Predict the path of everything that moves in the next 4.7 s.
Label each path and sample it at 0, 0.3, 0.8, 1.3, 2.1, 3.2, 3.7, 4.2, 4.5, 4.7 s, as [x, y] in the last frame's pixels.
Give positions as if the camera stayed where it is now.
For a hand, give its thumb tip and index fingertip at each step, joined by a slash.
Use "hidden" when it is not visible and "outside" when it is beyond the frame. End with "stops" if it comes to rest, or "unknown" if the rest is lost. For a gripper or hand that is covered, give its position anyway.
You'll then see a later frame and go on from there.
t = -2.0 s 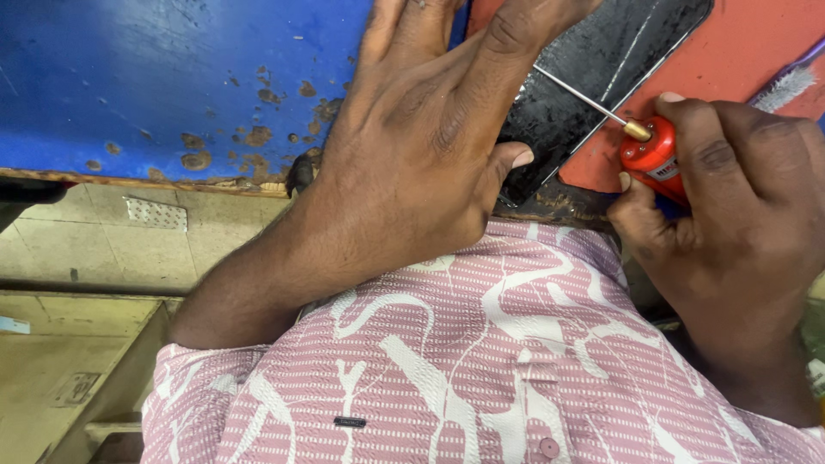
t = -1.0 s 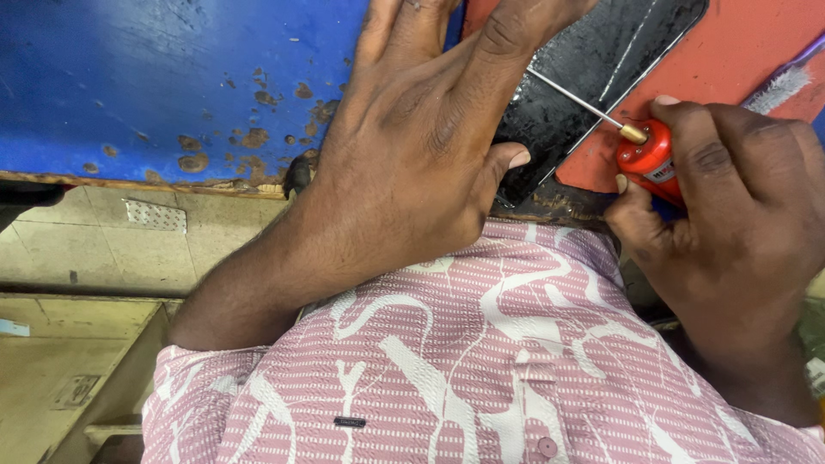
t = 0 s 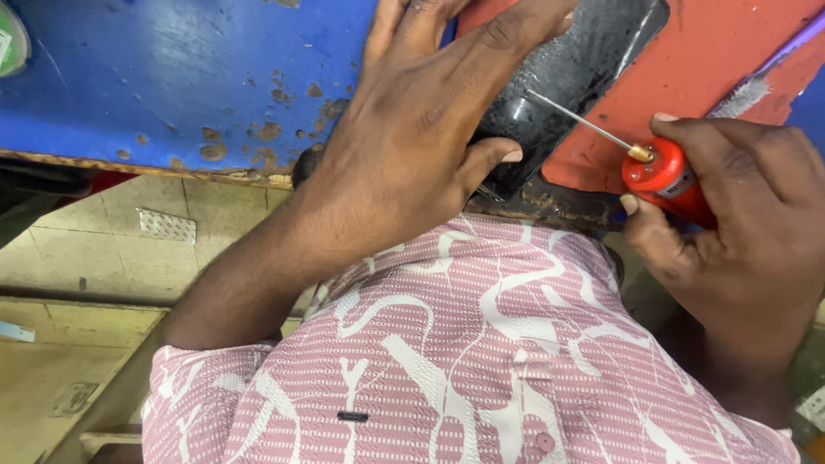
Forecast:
left hand: [511, 153]/[561, 9] [526, 157]/[558, 28] [465, 204]/[465, 189] [362, 132]/[328, 150] [376, 123]/[368, 125] [501, 172]/outside [501, 172]/outside [501, 172]/outside [503, 172]/[533, 1] [502, 173]/[533, 5]
right hand: [645, 198]/[674, 140] [636, 205]/[675, 142] [606, 247]/[624, 177] [632, 212]/[681, 146] [615, 216]/[653, 157] [632, 195]/[654, 131] [627, 198]/[645, 130] [623, 200]/[645, 134] stops

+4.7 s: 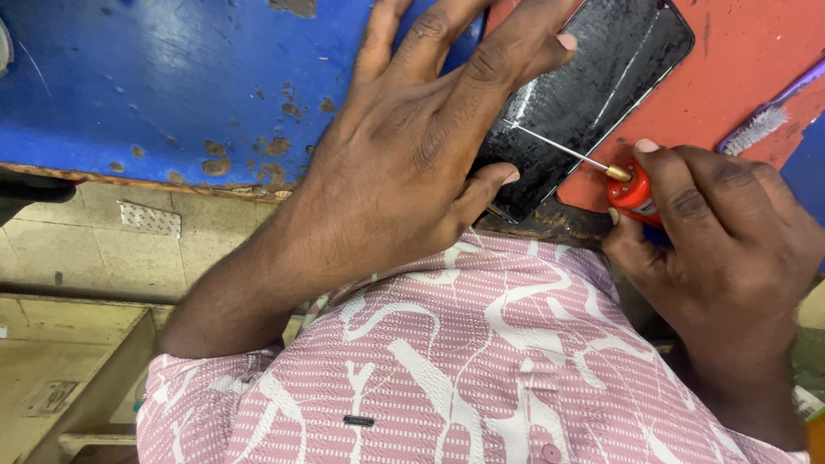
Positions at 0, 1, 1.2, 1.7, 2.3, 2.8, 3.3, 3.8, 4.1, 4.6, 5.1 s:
right hand: [624, 210]/[647, 148] [626, 214]/[652, 147] [622, 214]/[647, 146] [626, 212]/[651, 149] [623, 210]/[648, 146] [625, 213]/[650, 151] [622, 212]/[647, 146] [608, 209]/[642, 148] [602, 215]/[643, 150] [592, 213]/[639, 150] [618, 212]/[648, 147]

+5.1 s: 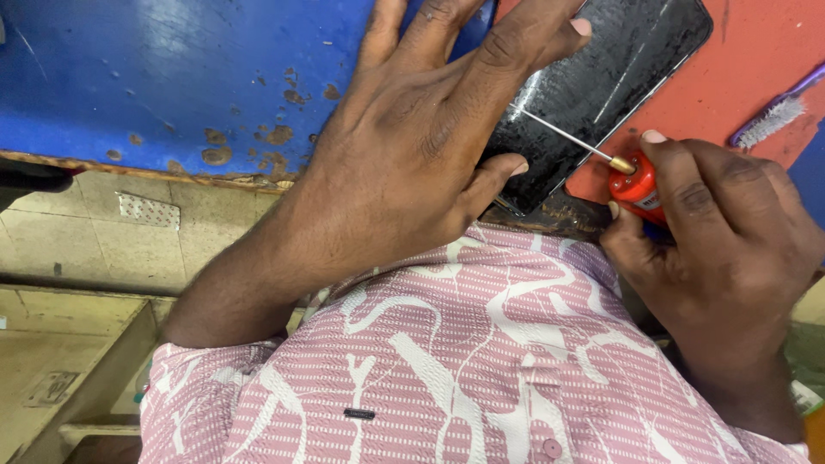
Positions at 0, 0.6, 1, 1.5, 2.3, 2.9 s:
left hand: [521, 168]/[574, 16] [522, 171]/[577, 20] [530, 191]/[573, 8] [527, 159]/[558, 28] [344, 81]/[310, 89] [438, 68]/[417, 53]
right hand: [623, 207]/[654, 141] [634, 209]/[665, 144] [673, 199]/[722, 152] [684, 206]/[742, 160] [725, 197]/[782, 155] [752, 190]/[816, 156]

